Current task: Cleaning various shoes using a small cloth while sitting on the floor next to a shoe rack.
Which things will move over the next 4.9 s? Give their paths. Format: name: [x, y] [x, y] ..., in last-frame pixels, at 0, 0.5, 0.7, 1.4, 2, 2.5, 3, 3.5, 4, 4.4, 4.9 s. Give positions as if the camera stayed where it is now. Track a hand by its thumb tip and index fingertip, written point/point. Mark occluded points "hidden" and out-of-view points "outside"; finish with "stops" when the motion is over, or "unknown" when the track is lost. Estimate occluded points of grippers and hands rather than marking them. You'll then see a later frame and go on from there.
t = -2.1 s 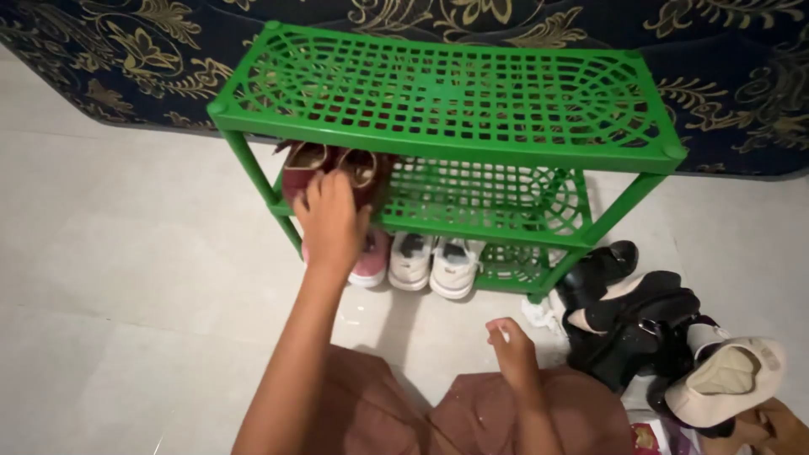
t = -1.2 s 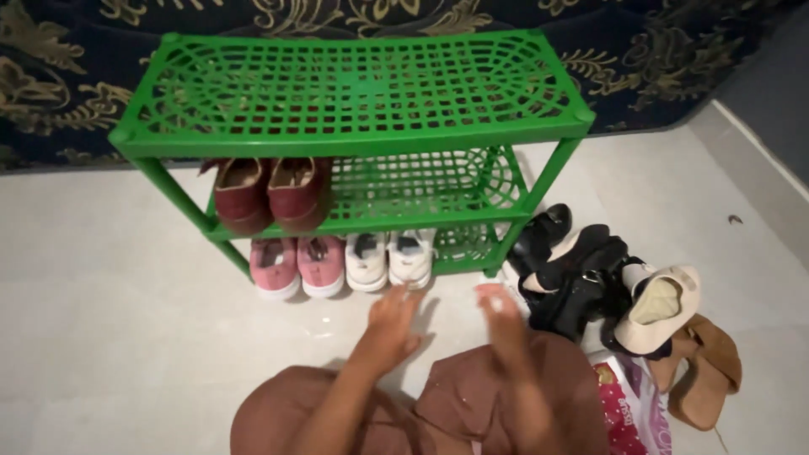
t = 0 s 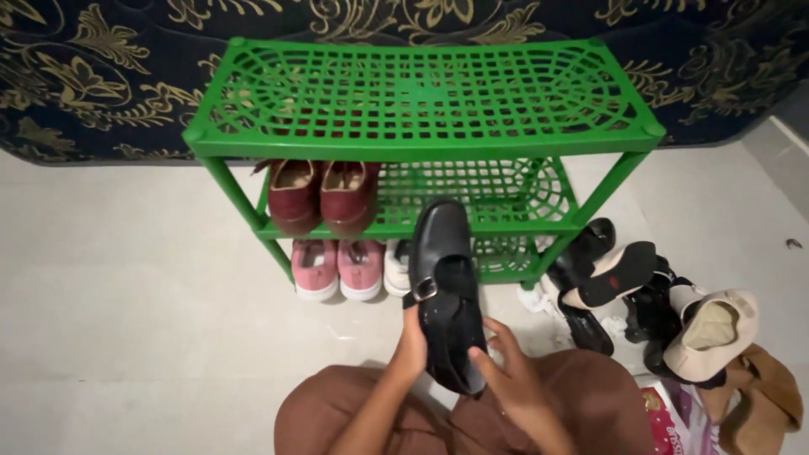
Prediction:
black buckle shoe: [445, 291] [448, 293] [444, 294] [447, 285] [450, 290] [440, 271] [435, 268] [434, 267] [438, 268] [430, 265] [429, 255]
small white wiping cloth: hidden hidden hidden [479, 314] [521, 281] [454, 273] [448, 281] hidden hidden hidden hidden
left hand: [418, 297]/[438, 287] [441, 303]/[436, 284] [405, 288]/[434, 278] [465, 324]/[442, 285] [421, 311]/[416, 265] [435, 309]/[408, 265] [433, 308]/[404, 265] [442, 317]/[405, 272] [440, 318]/[404, 277] [438, 315]/[402, 274] [419, 309]/[398, 267]
right hand: [476, 350]/[482, 321] [479, 348]/[481, 323] [488, 344]/[491, 316] [480, 317]/[472, 281] [521, 280]/[535, 273] [467, 313]/[449, 276] [454, 295]/[445, 284] [456, 318]/[440, 279] [435, 322]/[419, 307] [424, 308]/[417, 273] [414, 315]/[414, 312]

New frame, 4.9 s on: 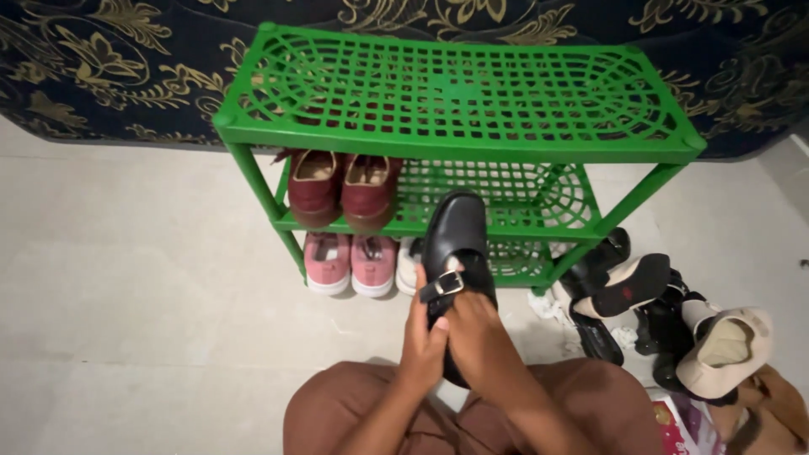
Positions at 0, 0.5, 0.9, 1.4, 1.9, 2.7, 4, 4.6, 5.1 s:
black buckle shoe: [456, 263] [467, 272] [460, 275] [445, 267] [448, 270] [452, 274] [474, 273] [435, 277] [444, 285]
small white wiping cloth: hidden hidden [458, 331] [440, 308] hidden hidden hidden [524, 343] [463, 329]
left hand: [443, 318]/[421, 272] [446, 323]/[428, 272] [431, 314]/[420, 263] [421, 311]/[404, 262] [425, 307]/[412, 265] [435, 319]/[414, 270] [471, 334]/[439, 282] [417, 306]/[397, 267] [424, 309]/[414, 281]
right hand: [439, 324]/[437, 320] [450, 332]/[442, 323] [480, 406]/[452, 350] [459, 360]/[430, 324] [441, 363]/[445, 370] [440, 344]/[437, 348] [464, 358]/[468, 348] [528, 348]/[523, 331] [470, 343]/[461, 327]

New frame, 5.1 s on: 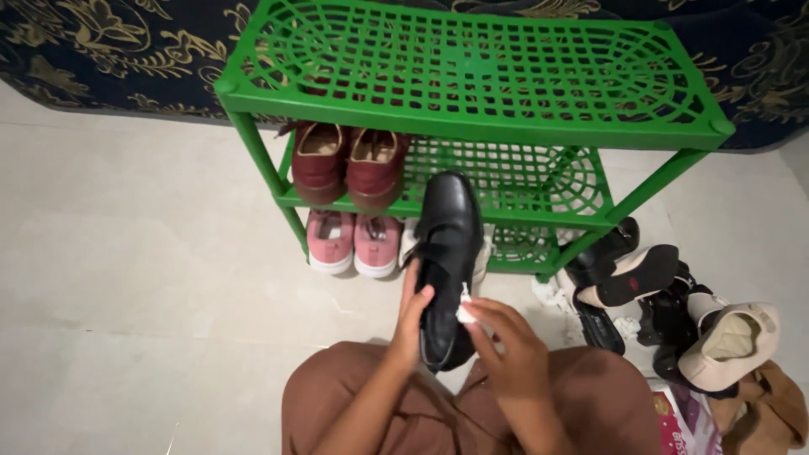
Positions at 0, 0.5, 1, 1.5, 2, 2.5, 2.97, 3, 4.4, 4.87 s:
black buckle shoe: [447, 265] [455, 269] [444, 264] [454, 268] [486, 292] [494, 298] [493, 300] [492, 299] [486, 288] [483, 288]
small white wiping cloth: [465, 310] [472, 320] [462, 353] [466, 339] [532, 267] [551, 250] [539, 250] [526, 255] [504, 248] [464, 278]
left hand: [426, 288]/[417, 261] [431, 287]/[424, 261] [421, 280]/[434, 272] [427, 285]/[429, 259] [457, 305]/[459, 273] [466, 313]/[470, 279] [471, 318]/[467, 263] [471, 318]/[467, 263] [478, 325]/[466, 292] [476, 324]/[467, 282]
right hand: [472, 324]/[463, 308] [476, 328]/[470, 310] [467, 359]/[458, 346] [476, 346]/[465, 336] [542, 278]/[533, 263] [554, 255]/[552, 245] [541, 258]/[535, 249] [534, 260]/[530, 251] [512, 250]/[509, 240] [480, 278]/[472, 276]

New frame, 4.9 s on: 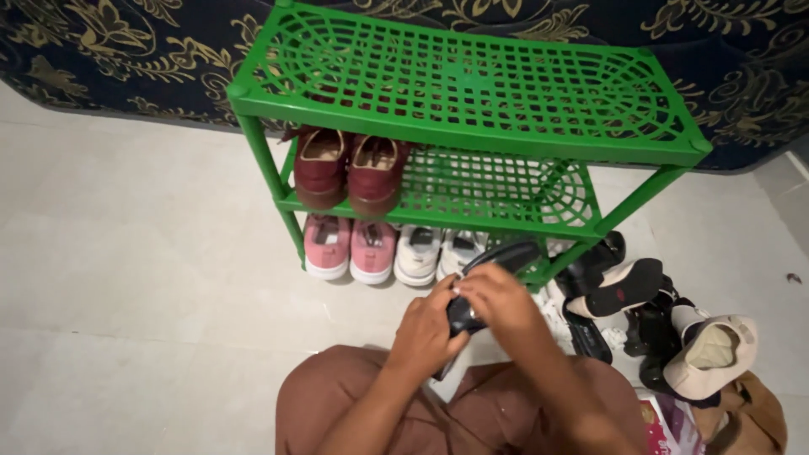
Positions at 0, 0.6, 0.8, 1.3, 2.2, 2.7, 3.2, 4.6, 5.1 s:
black buckle shoe: [474, 297] [479, 294] [482, 296] [485, 296] [483, 297] [486, 301] [491, 305] [483, 308] [483, 306]
small white wiping cloth: [456, 287] [482, 277] [512, 258] [546, 250] [534, 253] [537, 255] [538, 250] [517, 261] [512, 258]
left hand: [467, 333]/[459, 291] [463, 333]/[456, 292] [465, 332]/[455, 290] [463, 329]/[455, 289] [451, 318]/[450, 294] [453, 314]/[450, 293] [461, 315]/[459, 295] [458, 321]/[456, 299] [456, 322]/[456, 298]
right hand: [472, 287]/[464, 285] [493, 285]/[486, 272] [524, 264]/[520, 260] [551, 256]/[550, 245] [538, 263]/[541, 245] [548, 261]/[546, 246] [542, 255]/[542, 237] [524, 275]/[516, 258] [512, 267]/[518, 267]

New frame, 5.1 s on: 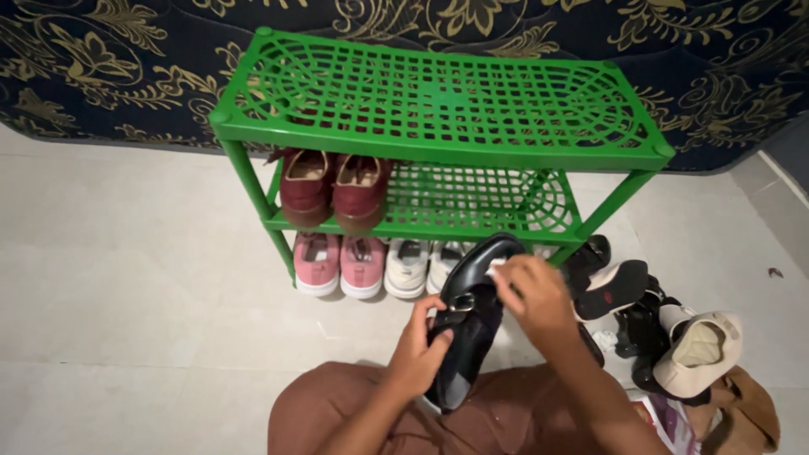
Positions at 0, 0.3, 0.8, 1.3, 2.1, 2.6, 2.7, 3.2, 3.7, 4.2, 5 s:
black buckle shoe: [470, 316] [472, 315] [469, 316] [470, 316] [473, 315] [471, 320] [475, 316] [476, 322] [475, 322] [469, 314] [455, 305]
small white wiping cloth: [496, 267] [493, 262] [479, 277] [487, 276] [513, 268] [483, 288] [528, 266] [521, 270] [507, 275] [498, 285] [505, 274]
left hand: [445, 333]/[444, 309] [450, 337]/[449, 308] [454, 347]/[454, 313] [461, 352]/[449, 302] [461, 352]/[448, 297] [462, 352]/[451, 297] [464, 348]/[453, 294] [458, 342]/[438, 295] [455, 341]/[438, 297] [441, 332]/[441, 290] [421, 311]/[427, 290]
right hand: [496, 275]/[502, 275] [496, 276]/[497, 268] [484, 292]/[478, 275] [491, 288]/[485, 283] [519, 278]/[516, 267] [490, 303]/[483, 292] [533, 275]/[531, 264] [527, 279]/[522, 273] [512, 288]/[510, 277] [504, 297]/[498, 286] [510, 282]/[508, 272]

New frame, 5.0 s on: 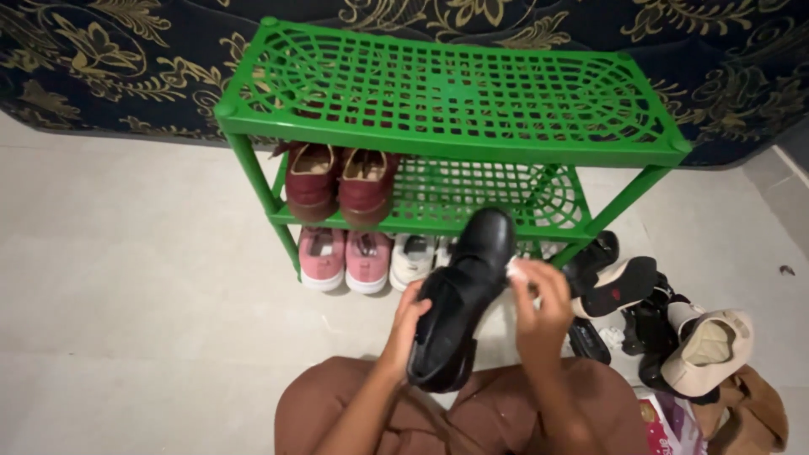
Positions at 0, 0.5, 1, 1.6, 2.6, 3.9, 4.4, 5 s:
black buckle shoe: [461, 298] [456, 288] [447, 287] [454, 293] [471, 295] [483, 303] stops
small white wiping cloth: [513, 268] [444, 349] [451, 334] [451, 323] [486, 300] [498, 304] [500, 306] [510, 306]
left hand: [428, 304]/[433, 283] [425, 300]/[430, 280] [417, 296]/[420, 273] [423, 300]/[429, 272] [439, 309]/[440, 279] [458, 329]/[451, 294] [456, 330]/[444, 308] [454, 330]/[455, 296]
right hand: [518, 275]/[516, 266] [453, 358]/[444, 352] [456, 344]/[453, 333] [461, 332]/[453, 321] [489, 306]/[482, 294] [498, 311]/[491, 298] [500, 309]/[492, 300] [509, 308]/[500, 300]

